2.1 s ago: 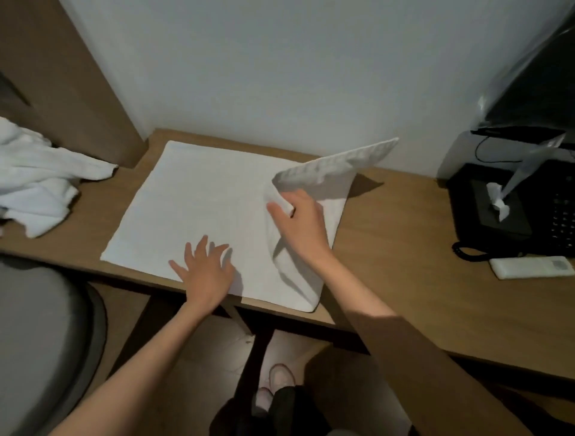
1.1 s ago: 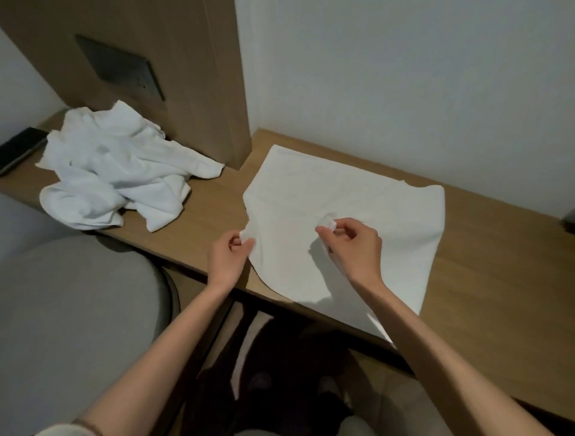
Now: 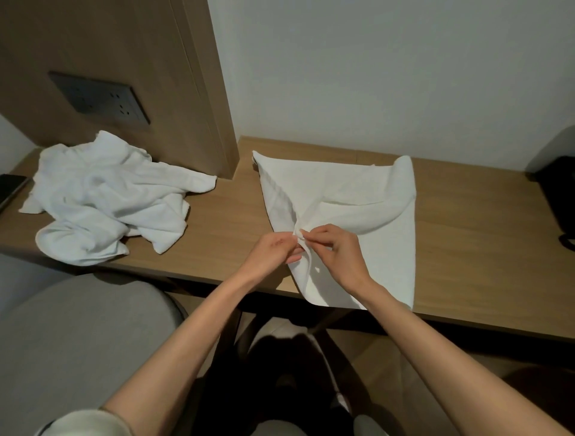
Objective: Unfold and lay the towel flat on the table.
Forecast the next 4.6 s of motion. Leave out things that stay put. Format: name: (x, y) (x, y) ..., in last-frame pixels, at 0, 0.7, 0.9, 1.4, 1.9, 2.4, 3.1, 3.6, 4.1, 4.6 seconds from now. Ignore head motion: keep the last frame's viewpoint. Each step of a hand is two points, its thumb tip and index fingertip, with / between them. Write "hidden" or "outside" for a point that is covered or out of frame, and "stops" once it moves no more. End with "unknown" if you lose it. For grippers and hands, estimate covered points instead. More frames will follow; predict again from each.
white towel: (346, 211) (353, 217) (342, 211) (438, 265) outside outside (397, 280) (381, 262) (383, 244) (380, 248)
left hand: (297, 236)/(305, 251) (288, 176)/(299, 180) (273, 160)/(286, 157) (229, 204)/(249, 196) (211, 415)/(237, 417) (260, 380)/(271, 366) (314, 215)/(330, 215) (314, 187)/(323, 188) (380, 197)/(381, 180) (351, 188)/(338, 172)
right hand: (307, 241)/(300, 232) (397, 262)/(389, 248) (418, 262)/(414, 266) outside outside (553, 415)/(573, 423) (465, 233)/(471, 219) (435, 196)/(434, 197) (399, 202)/(402, 182) (412, 200)/(418, 182)

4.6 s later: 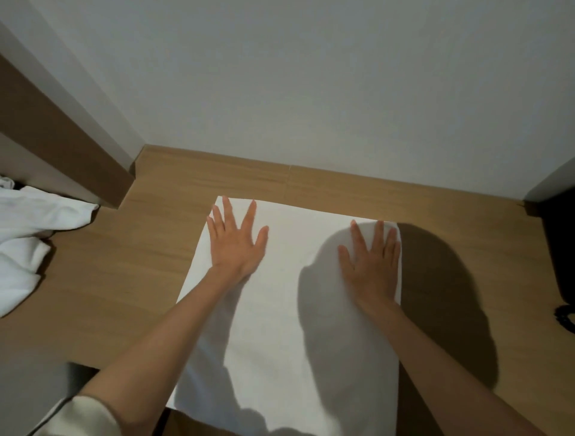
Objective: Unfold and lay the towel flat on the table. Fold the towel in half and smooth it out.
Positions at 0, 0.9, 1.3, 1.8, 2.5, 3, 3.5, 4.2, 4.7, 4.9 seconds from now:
white towel: (292, 315) (287, 316) (282, 319) (277, 329) (272, 342) (260, 366) (258, 363) (289, 279) (296, 269) (296, 267)
left hand: (264, 227)/(252, 202) (270, 297)/(261, 264) (225, 318)/(220, 284) (233, 361)/(235, 325) (157, 405)/(170, 398) (147, 410)/(140, 400) (143, 361)/(149, 331) (200, 207)/(206, 220) (222, 205)/(217, 217) (213, 202)/(210, 200)
right hand: (346, 246)/(359, 220) (317, 295)/(323, 262) (333, 328)/(338, 295) (281, 385)/(287, 347) outside outside (387, 432)/(402, 413) (400, 250)/(399, 254) (394, 236)/(402, 237) (399, 238)/(403, 234)

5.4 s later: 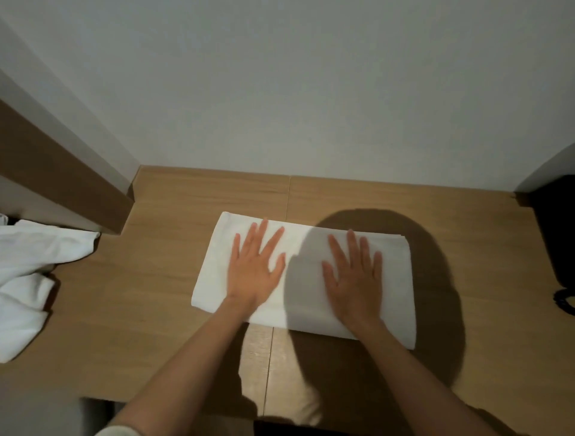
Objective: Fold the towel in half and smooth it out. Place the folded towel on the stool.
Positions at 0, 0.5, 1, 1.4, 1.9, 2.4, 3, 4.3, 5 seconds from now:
white towel: (307, 277) (308, 279) (306, 280) (307, 280) (306, 288) (279, 370) outside outside hidden
left hand: (282, 252)/(279, 224) (294, 269)/(279, 238) (242, 267)/(223, 236) (237, 261)/(221, 233) (230, 266)/(225, 239) (184, 339)/(183, 306) outside unknown
right hand: (327, 262)/(336, 232) (333, 274)/(340, 242) (359, 288)/(375, 258) (378, 284)/(402, 261) (391, 286)/(397, 264) (387, 358)/(396, 323) outside outside outside

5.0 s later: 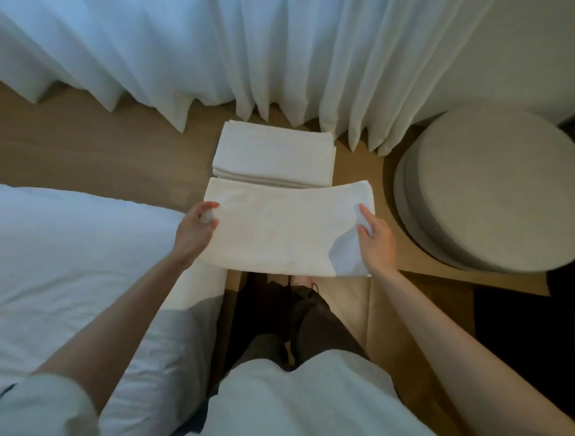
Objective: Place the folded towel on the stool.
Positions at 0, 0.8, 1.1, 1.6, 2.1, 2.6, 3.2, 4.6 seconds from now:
white towel: (287, 229) (276, 139) (275, 149) (278, 149) (275, 149) (277, 154) stops
left hand: (214, 217)/(218, 203) (217, 127)/(223, 115) (221, 139)/(217, 125) (225, 136)/(220, 128) (253, 143)/(255, 129) (259, 149)/(253, 131) (257, 156)/(256, 144) outside
right hand: (358, 223)/(360, 204) (333, 137)/(332, 125) (325, 150)/(327, 139) (329, 152)/(333, 143) (306, 153)/(309, 135) (299, 152)/(318, 139) (311, 161)/(317, 152) outside

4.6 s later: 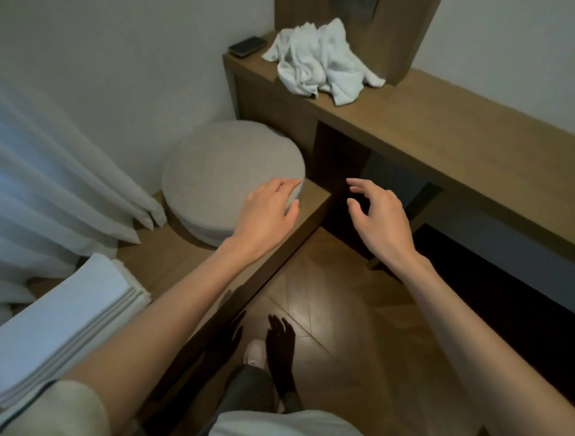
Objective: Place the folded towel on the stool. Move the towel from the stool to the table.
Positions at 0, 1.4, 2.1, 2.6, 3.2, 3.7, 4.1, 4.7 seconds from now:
white towel: (340, 65) (340, 65) (342, 49) (406, 5) (426, 78) (465, 119) (474, 141) (469, 143)
left hand: (296, 197)/(297, 175) (332, 39)/(321, 35) (341, 29)/(332, 32) outside (476, 70)/(459, 72) (531, 111)/(530, 110) (491, 161)/(485, 154) (431, 149)/(432, 146)
right hand: (349, 197)/(349, 175) (353, 31)/(348, 28) (351, 6)/(349, 8) outside (537, 32)/(537, 27) outside (565, 163)/(552, 154) (527, 168)/(522, 164)

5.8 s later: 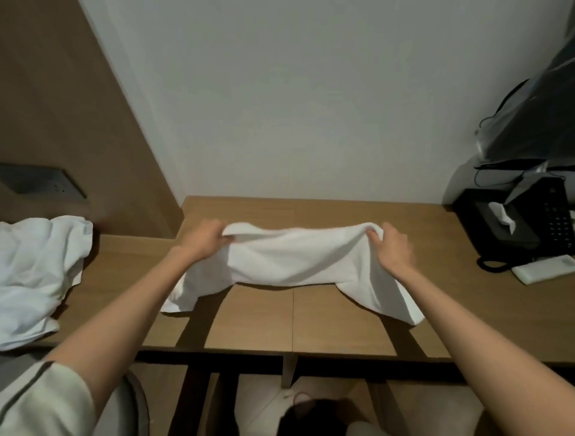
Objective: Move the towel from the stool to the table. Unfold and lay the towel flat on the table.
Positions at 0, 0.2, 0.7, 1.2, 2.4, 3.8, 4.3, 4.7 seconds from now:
white towel: (296, 256) (299, 197) (320, 155) (328, 244) (315, 264) (325, 273) (329, 268) (332, 270)
left hand: (233, 235)/(224, 239) (227, 154)/(222, 155) (228, 134)/(227, 128) (236, 271)/(245, 264) (189, 293)/(187, 278) (240, 266)/(220, 264) (234, 261)/(219, 264) (229, 264)/(222, 266)
right hand: (372, 226)/(380, 238) (394, 157)/(399, 163) (415, 144)/(428, 144) (408, 283)/(408, 277) (282, 328)/(273, 313) (297, 329)/(283, 312) (312, 324)/(286, 314) (315, 327)/(288, 313)

